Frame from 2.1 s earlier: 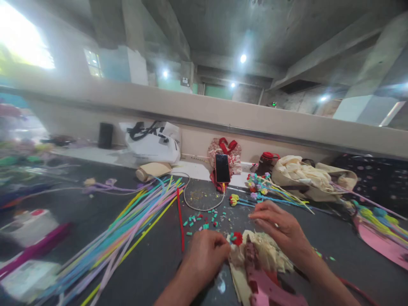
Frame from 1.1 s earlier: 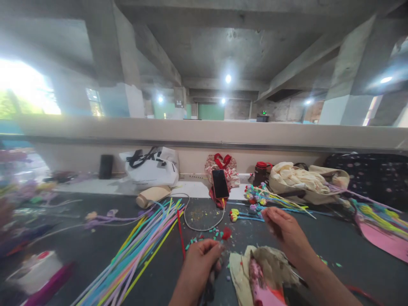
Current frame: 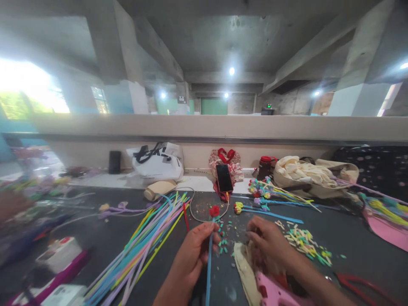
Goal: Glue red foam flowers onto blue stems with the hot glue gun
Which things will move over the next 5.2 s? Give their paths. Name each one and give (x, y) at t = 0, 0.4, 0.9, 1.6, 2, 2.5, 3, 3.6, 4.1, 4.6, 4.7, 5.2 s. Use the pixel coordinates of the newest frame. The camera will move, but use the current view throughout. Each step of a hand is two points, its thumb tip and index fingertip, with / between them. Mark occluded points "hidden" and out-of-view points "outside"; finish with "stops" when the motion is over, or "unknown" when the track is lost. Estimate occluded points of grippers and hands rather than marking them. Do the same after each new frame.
blue stem with red foam flower: (210, 248) (207, 250) (208, 250) (210, 248) (212, 250) (227, 254) (211, 250) (223, 251) (217, 250) stops
left hand: (216, 227)/(219, 230) (212, 224)/(213, 226) (214, 224)/(215, 228) (216, 226)/(218, 232) (218, 228)/(219, 235) (228, 234)/(231, 245) (215, 230)/(215, 239) (227, 236)/(228, 244) (224, 233)/(221, 233) (227, 232)/(227, 240) (224, 232)/(226, 239) (225, 232)/(225, 237)
right hand: (250, 235)/(250, 239) (255, 234)/(251, 235) (256, 222)/(263, 234) (262, 217)/(262, 216) (263, 212)/(257, 207) (242, 255)/(240, 255) (256, 224)/(251, 223) (254, 234)/(247, 235) (258, 231)/(252, 233) (252, 234)/(256, 241) (252, 231)/(256, 241) (250, 241)/(252, 247)

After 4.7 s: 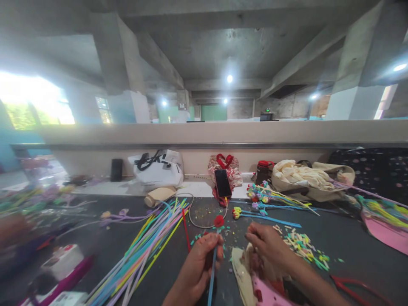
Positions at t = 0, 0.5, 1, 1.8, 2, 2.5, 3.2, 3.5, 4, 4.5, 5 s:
blue stem with red foam flower: (214, 258) (214, 255) (210, 254) (210, 271) (211, 268) (211, 263) (209, 260) (212, 264) (214, 267) (220, 260) (217, 277)
left hand: (220, 236)/(222, 243) (221, 236)/(221, 241) (217, 235)/(217, 237) (219, 239)/(217, 241) (222, 241)/(217, 243) (221, 238)/(218, 243) (218, 234)/(216, 239) (223, 241)/(218, 248) (229, 249)/(224, 255) (230, 247)/(223, 254) (233, 255)/(228, 263)
right hand: (248, 235)/(252, 245) (246, 245)/(248, 252) (243, 247)/(245, 257) (260, 228)/(252, 227) (254, 237)/(247, 234) (262, 226)/(256, 223) (259, 231)/(252, 226) (252, 241)/(246, 239) (248, 248)/(242, 253) (242, 266)/(233, 258) (247, 251)/(238, 247)

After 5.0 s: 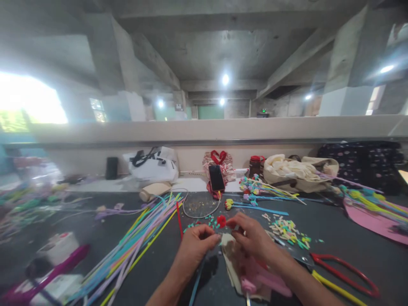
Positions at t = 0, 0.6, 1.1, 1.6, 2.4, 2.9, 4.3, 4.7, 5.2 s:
blue stem with red foam flower: (205, 255) (205, 247) (213, 247) (215, 247) (215, 248) (216, 247) (221, 257) (224, 261) (227, 263)
left hand: (221, 237)/(216, 243) (217, 227)/(215, 238) (223, 232)/(216, 238) (226, 233)/(219, 242) (225, 237)/(219, 243) (227, 237)/(219, 246) (230, 238)/(229, 249) (234, 240)/(231, 250) (237, 241)/(237, 248)
right hand: (235, 234)/(227, 231) (251, 208)/(247, 208) (311, 268)/(301, 256) (303, 235)/(296, 236) (295, 219)/(289, 220) (298, 219)/(293, 220) (274, 221)/(275, 227) (279, 228)/(273, 229) (265, 284)/(262, 275)

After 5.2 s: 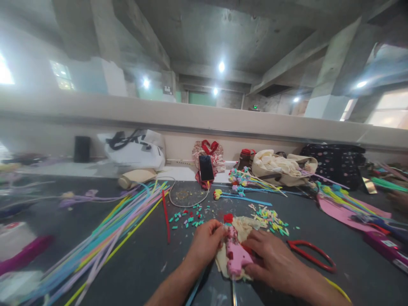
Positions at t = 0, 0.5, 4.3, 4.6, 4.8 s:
blue stem with red foam flower: (214, 251) (210, 252) (212, 240) (204, 235) (208, 235)
pink hot glue gun: (238, 256) (273, 222) hidden (235, 257) (231, 263)
left hand: (225, 229)/(224, 236) (224, 231)/(223, 238) (219, 225)/(216, 236) (213, 216)/(209, 228) (216, 219)/(211, 232)
right hand: (249, 268)/(247, 260) (276, 230)/(265, 230) unknown

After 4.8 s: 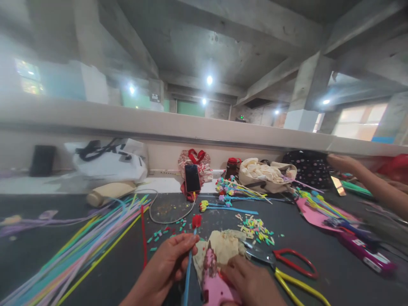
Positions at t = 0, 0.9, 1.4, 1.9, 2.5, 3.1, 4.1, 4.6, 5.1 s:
blue stem with red foam flower: (190, 257) (195, 261) stops
left hand: (199, 236)/(194, 252) (204, 242)/(200, 254) (207, 242)/(202, 257) (206, 241)/(203, 254) (199, 238)/(197, 251) (202, 238)/(201, 256) (200, 236)/(198, 251) stops
right hand: outside/(217, 276) (249, 221)/(245, 223) (248, 219)/(247, 222) (219, 247)/(221, 254) (205, 245)/(207, 254) (202, 237)/(207, 245) (206, 240)/(207, 247) (203, 238)/(208, 243) (201, 243)/(204, 249)

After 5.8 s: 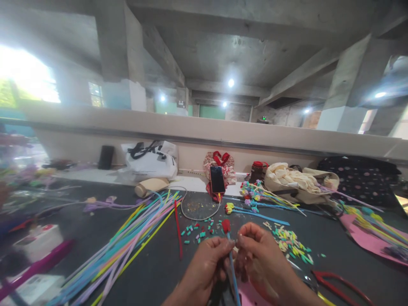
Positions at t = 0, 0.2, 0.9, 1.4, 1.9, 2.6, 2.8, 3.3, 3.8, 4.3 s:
blue stem with red foam flower: (231, 260) (233, 261) (231, 264) (230, 267) (227, 272) (224, 276) (224, 276) (223, 265) (228, 260) (228, 259)
small cream foam petal piece: (239, 235) (237, 241) (236, 245) (240, 242) (243, 237) (242, 239) (242, 239) (238, 234) (237, 233) (235, 232)
left hand: (236, 239)/(233, 254) (237, 241)/(234, 253) (238, 246)/(236, 261) (240, 250)/(236, 266) (243, 259)/(243, 271) (241, 262)/(245, 270) (241, 264)/(246, 273) (238, 247)/(239, 260) (236, 247)/(235, 258) (238, 245)/(233, 256)
right hand: (236, 240)/(241, 240) (238, 240)/(243, 244) (237, 245)/(239, 246) (246, 246)/(246, 252) (248, 246)/(245, 249) (248, 245)/(245, 252) (247, 246)/(244, 252) (263, 228)/(255, 219) (256, 233)/(249, 225) (291, 219)/(291, 224)

